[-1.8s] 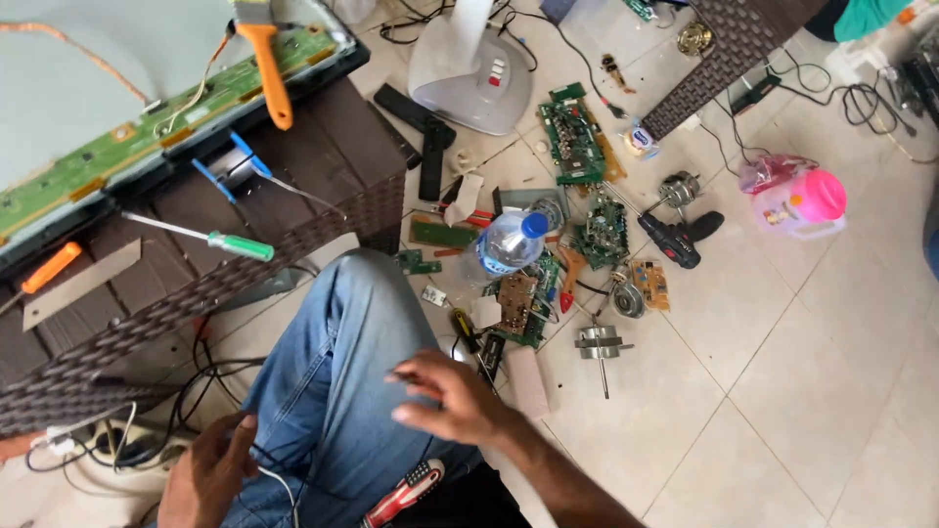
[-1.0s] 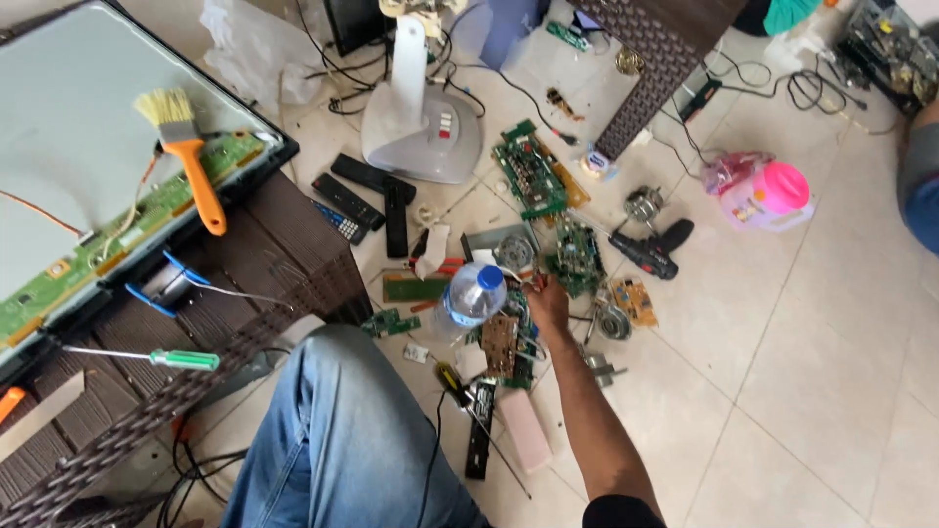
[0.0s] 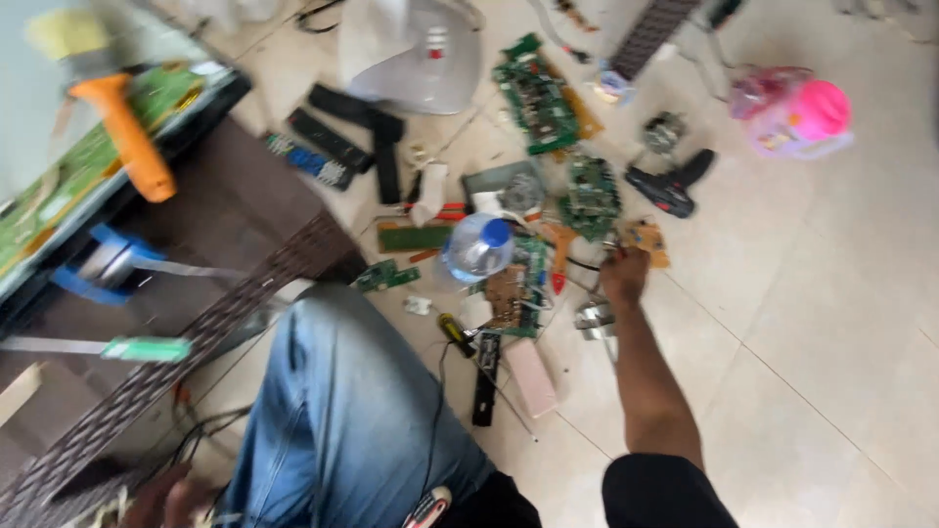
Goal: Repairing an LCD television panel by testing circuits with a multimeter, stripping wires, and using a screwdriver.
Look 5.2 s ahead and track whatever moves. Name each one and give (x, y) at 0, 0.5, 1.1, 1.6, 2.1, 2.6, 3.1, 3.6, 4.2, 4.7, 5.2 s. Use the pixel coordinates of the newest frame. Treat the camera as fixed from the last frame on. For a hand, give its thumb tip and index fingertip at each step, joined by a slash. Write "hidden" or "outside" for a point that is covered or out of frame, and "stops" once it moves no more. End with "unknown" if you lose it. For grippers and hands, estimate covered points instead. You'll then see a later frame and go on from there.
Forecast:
red-handled wire cutters: hidden hidden (651, 229) (873, 455) (372, 399) (483, 329) (601, 253) (728, 173) outside outside outside
short black cable: (582, 265) (589, 255) (598, 240) (402, 402) outside outside outside (165, 517) hidden hidden hidden
thick white cable: hidden hidden hidden hidden hidden hidden (576, 247) (597, 138) outside outside outside
left hand: (184, 489)/(191, 474) (184, 524)/(191, 505) (193, 511)/(195, 490) outside/(210, 512) outside outside outside/(222, 521) (273, 519)/(286, 517) outside outside outside
right hand: (620, 256)/(627, 251) (592, 276)/(601, 260) (651, 236)/(661, 245) (698, 427)/(702, 408) (378, 415)/(372, 387) (571, 267)/(583, 252) (590, 255)/(596, 253) (691, 209)/(695, 191) outside outside outside

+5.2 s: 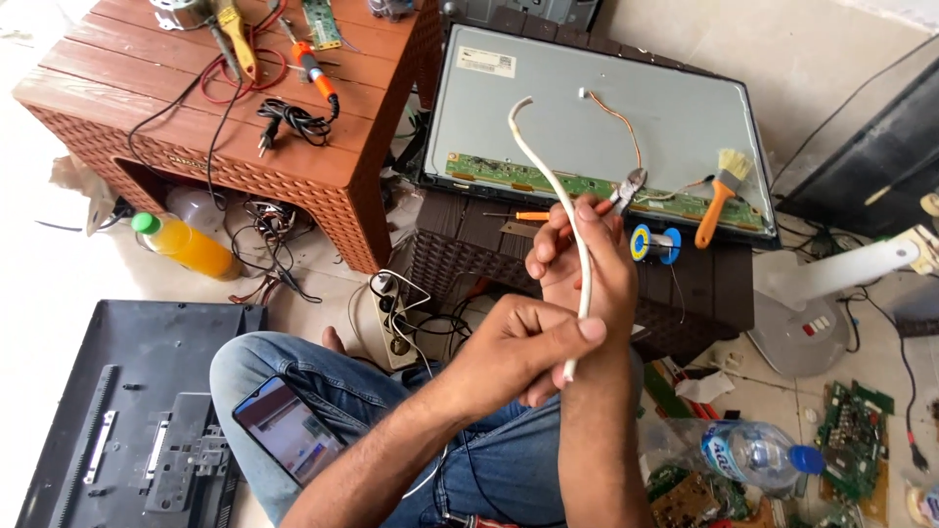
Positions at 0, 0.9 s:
red-handled wire cutters: (622, 197) (710, 313)
thick white cable: (566, 208) (571, 312)
left hand: (594, 320)/(560, 386) (428, 408)/(430, 442)
right hand: (586, 205)/(585, 205) (741, 260)/(734, 253)

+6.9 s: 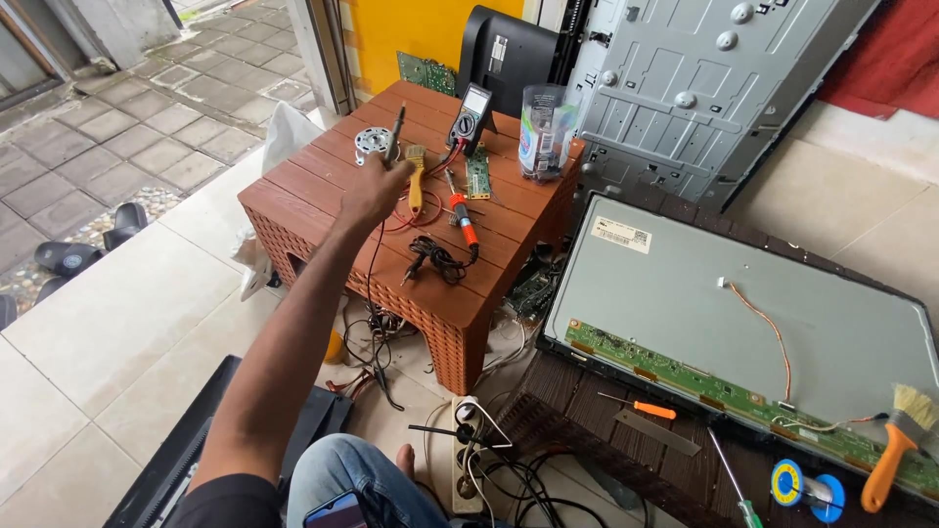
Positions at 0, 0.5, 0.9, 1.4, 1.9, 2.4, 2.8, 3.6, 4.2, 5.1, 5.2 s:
black digital multimeter: (471, 116) (471, 116) (471, 116) (471, 116) (474, 126) (451, 76) (614, 179) (637, 260) (639, 267) (638, 254) (638, 255)
gray test probe with black lead: (395, 135) (400, 160) (355, 153) (420, 178) (397, 171) (349, 151) (205, 160) (585, 184) (678, 198) (664, 195) (665, 197)
red test lead: (415, 210) (415, 210) (415, 210) (415, 210) (413, 187) (387, 178) (393, 255) (598, 371) (592, 361) (584, 350) (584, 354)
yellow-handled paintbrush: (415, 176) (404, 151) (341, 152) (316, 181) stops
left hand: (416, 176)/(402, 179) (414, 182)/(392, 186) (375, 173)/(341, 163) (420, 200)/(406, 208) (403, 192)/(400, 201) (374, 163)/(373, 174) (244, 162)/(256, 192) (616, 200)/(611, 200) (670, 207)/(646, 230) (649, 209)/(644, 217) (649, 208)/(643, 216)

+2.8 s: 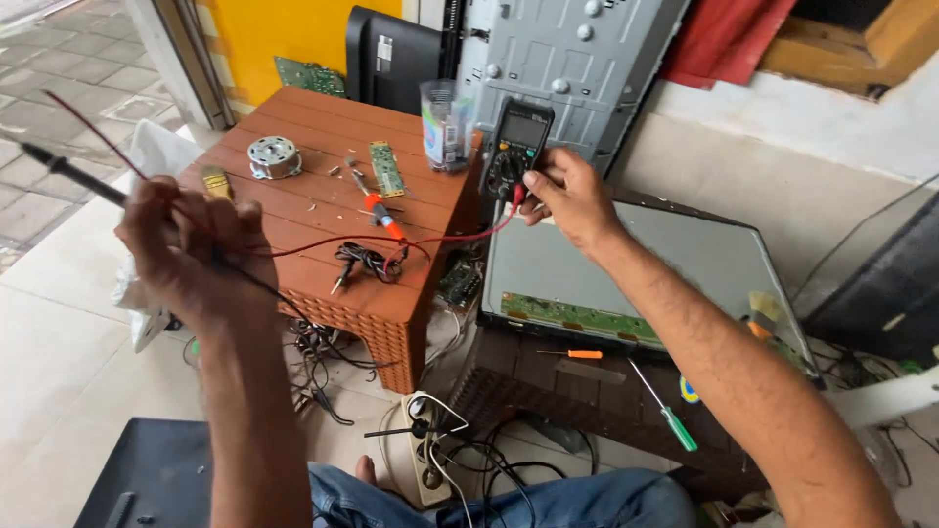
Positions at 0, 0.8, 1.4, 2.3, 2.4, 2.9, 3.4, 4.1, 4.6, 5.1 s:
black digital multimeter: (516, 151) (547, 222) (550, 227) (548, 216) stops
gray test probe with black lead: (95, 185) (493, 158) (572, 160) (560, 160) (561, 162) (541, 150) (488, 123) (447, 517) outside (252, 429)
red test lead: (345, 239) (537, 317) (529, 315) (521, 307) (521, 311) (524, 310) (542, 309) (525, 380) (495, 464) (776, 445)
left hand: (144, 181)/(164, 212) (522, 169)/(517, 170) (567, 170)/(551, 194) (550, 174)/(547, 182) (550, 173)/(546, 181) (539, 163)/(533, 191) (506, 144)/(510, 162) (481, 505)/(510, 525) outside (213, 496)/(188, 450)
right hand: (529, 177)/(527, 167) (560, 238)/(557, 230) (566, 245)/(560, 233) (548, 235)/(551, 240) (548, 233)/(550, 237) (559, 240)/(568, 246) (567, 275)/(567, 281) (524, 527)/(523, 487) (573, 513)/(578, 496) outside

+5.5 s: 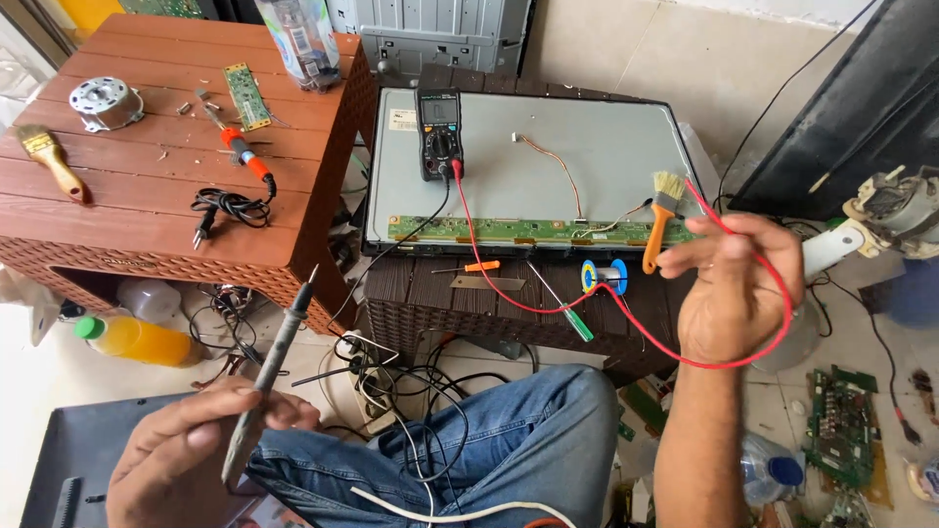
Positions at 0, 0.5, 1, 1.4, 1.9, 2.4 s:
gray test probe with black lead: (273, 367) (397, 239) (441, 205) (506, 223) (504, 236) (505, 236)
red test lead: (704, 361) (654, 284) (674, 348) (628, 289) (602, 301) (604, 296)
left hand: (209, 439)/(253, 397) (392, 239)/(400, 226) (434, 198)/(441, 198) (521, 230)/(520, 228) (519, 238)/(520, 231) (522, 238)/(525, 230)
right hand: (747, 245)/(739, 225) (604, 203)/(602, 197) (707, 262)/(695, 246) (607, 228)/(607, 226) (591, 234)/(590, 226) (592, 233)/(589, 228)

